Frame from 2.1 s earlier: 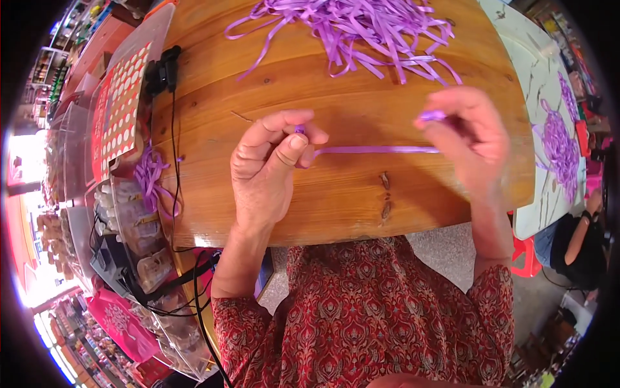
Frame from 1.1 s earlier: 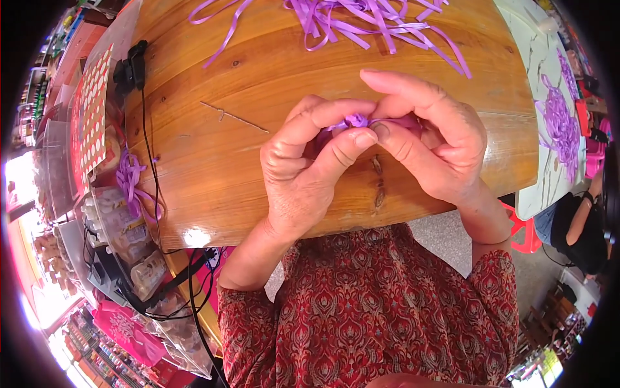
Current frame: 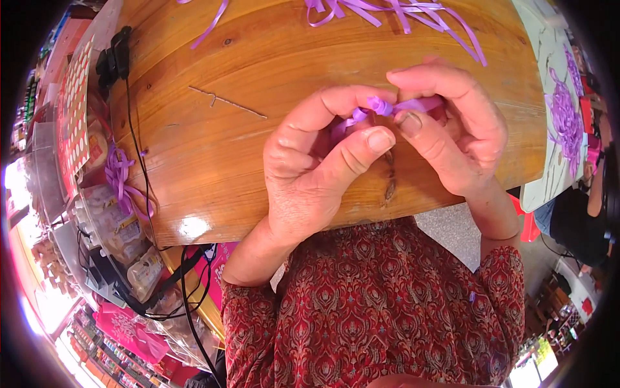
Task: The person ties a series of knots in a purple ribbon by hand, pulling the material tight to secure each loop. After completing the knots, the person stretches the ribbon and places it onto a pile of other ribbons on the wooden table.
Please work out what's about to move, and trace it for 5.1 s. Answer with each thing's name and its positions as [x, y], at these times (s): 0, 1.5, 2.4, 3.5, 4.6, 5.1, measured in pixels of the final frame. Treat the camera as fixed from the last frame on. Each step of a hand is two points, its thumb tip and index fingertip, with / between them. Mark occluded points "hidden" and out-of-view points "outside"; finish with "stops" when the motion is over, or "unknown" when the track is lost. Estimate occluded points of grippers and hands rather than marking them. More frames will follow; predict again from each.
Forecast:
purple ribbon: [378, 107] [376, 103] [364, 112] [391, 131] [391, 98] [385, 108]
left hand: [382, 135]/[380, 99] [372, 120]/[367, 97] [360, 124]/[362, 103] [384, 131]/[354, 59] [356, 111]/[360, 94] [360, 113]/[366, 96]
right hand: [403, 122]/[394, 79] [395, 109]/[386, 96] [377, 139]/[390, 132] [389, 150]/[387, 112] [410, 110]/[395, 73] [407, 119]/[400, 96]

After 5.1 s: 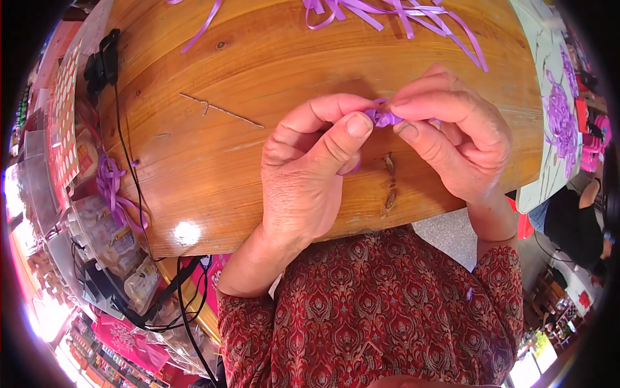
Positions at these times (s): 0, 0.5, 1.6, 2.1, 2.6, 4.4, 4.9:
purple ribbon: [383, 117] [383, 116] [400, 115] [206, 131] [102, 217] hidden hidden
purple ribbon: hidden hidden hidden hidden hidden [430, 86] [342, 153]
left hand: [359, 123]/[364, 105] [364, 123]/[366, 105] [399, 128]/[403, 111] [203, 142]/[213, 116] [58, 264]/[60, 256] [332, 149]/[334, 56] [388, 236]/[391, 220]
right hand: [404, 127]/[399, 105] [405, 125]/[404, 109] [406, 126]/[401, 97] [305, 165]/[270, 104] [215, 127]/[198, 121] [455, 144]/[445, 127] [483, 208]/[489, 190]

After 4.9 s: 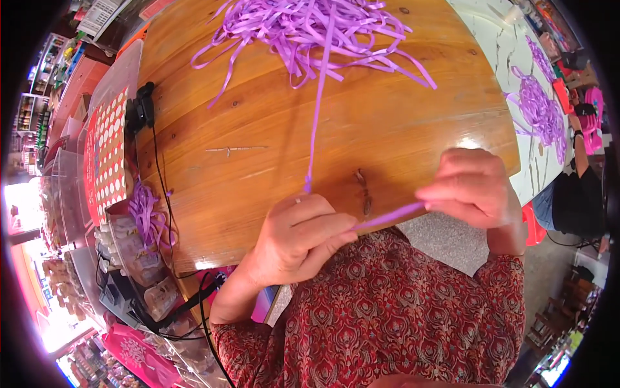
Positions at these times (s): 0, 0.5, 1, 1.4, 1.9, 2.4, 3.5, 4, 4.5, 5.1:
purple ribbon: [310, 177] [265, 174] [279, 167] [280, 160] [278, 161] [292, 160] [290, 162] [291, 161] [294, 158] [303, 156]
left hand: [351, 233]/[349, 219] [369, 209]/[373, 175] [375, 182]/[376, 181] [374, 177]/[376, 175] [382, 176]/[382, 166] [374, 160]/[375, 147] [368, 161]/[367, 158] [367, 158]/[365, 156] [365, 159]/[360, 157] [362, 163]/[360, 154]
right hand: [431, 205]/[429, 188] [397, 200]/[390, 187] [412, 170]/[405, 152] [407, 181]/[400, 158] [409, 199]/[404, 190] [392, 158]/[380, 141] [389, 175]/[374, 152] [384, 170]/[383, 150] [382, 156]/[380, 148] [373, 148]/[371, 149]

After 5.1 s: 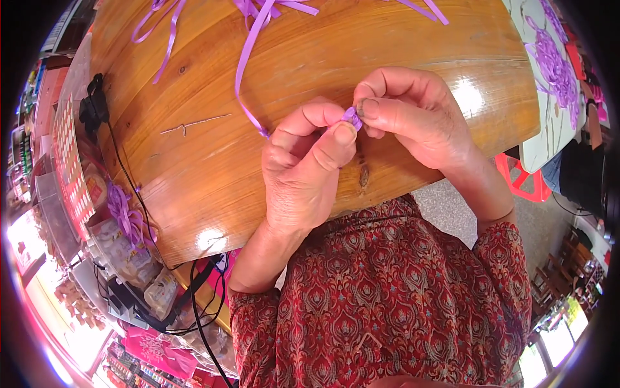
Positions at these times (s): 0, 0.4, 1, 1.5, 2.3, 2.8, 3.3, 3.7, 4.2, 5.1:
purple ribbon: [263, 131] [261, 127] [254, 131] [258, 132] [254, 134] [253, 134] [250, 134] [249, 132] [249, 141] [272, 187]
left hand: [348, 131]/[345, 118] [341, 131]/[340, 115] [348, 133]/[345, 119] [360, 132]/[356, 119] [358, 132]/[355, 122] [363, 134]/[359, 117] [351, 130]/[347, 115] [348, 127]/[345, 114] [356, 139]/[354, 134] [83, 351]/[109, 334]
right hand: [363, 109]/[360, 110] [365, 112]/[356, 94] [370, 125]/[365, 114] [381, 125]/[382, 118] [382, 125]/[374, 121] [393, 120]/[387, 114] [392, 115]/[384, 106] [385, 118]/[374, 93] [399, 141]/[392, 115] [332, 142]/[318, 128]

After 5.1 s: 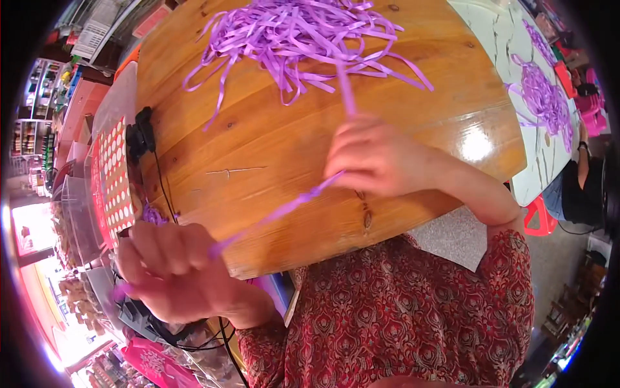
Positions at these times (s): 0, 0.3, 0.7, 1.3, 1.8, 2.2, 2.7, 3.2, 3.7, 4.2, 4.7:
purple ribbon: [305, 198] [314, 149] [289, 141] [281, 153] [291, 143] stops
left hand: [129, 284]/[155, 285] [156, 173]/[151, 164] [356, 137]/[340, 102] [374, 150]/[372, 127] [360, 159]/[361, 146] [379, 158]/[384, 152] [358, 152]/[359, 145] [359, 156]/[359, 153] [367, 159]/[362, 151] [367, 159]/[361, 151] [360, 160]/[363, 154]
right hand: [343, 182]/[333, 172] [445, 127]/[439, 115] [398, 144]/[387, 134] [401, 156]/[396, 146] [403, 151]/[397, 132] [399, 151]/[393, 134] [399, 160]/[394, 152] [398, 153]/[387, 150] [387, 169]/[371, 154] [382, 154]/[369, 139] [375, 167]/[363, 149]

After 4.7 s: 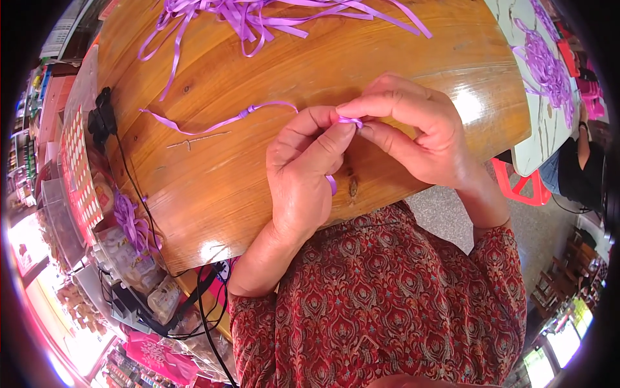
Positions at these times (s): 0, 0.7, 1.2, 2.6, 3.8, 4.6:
left hand: [343, 126]/[346, 117] [341, 126]/[341, 124] [340, 124]/[337, 120] [327, 123]/[334, 114] [352, 135]/[348, 124] [346, 138]/[344, 127]
right hand: [364, 134]/[346, 111] [370, 131]/[354, 103] [361, 125]/[358, 114] [358, 130]/[358, 120] [380, 116]/[379, 100] [373, 157]/[347, 120]

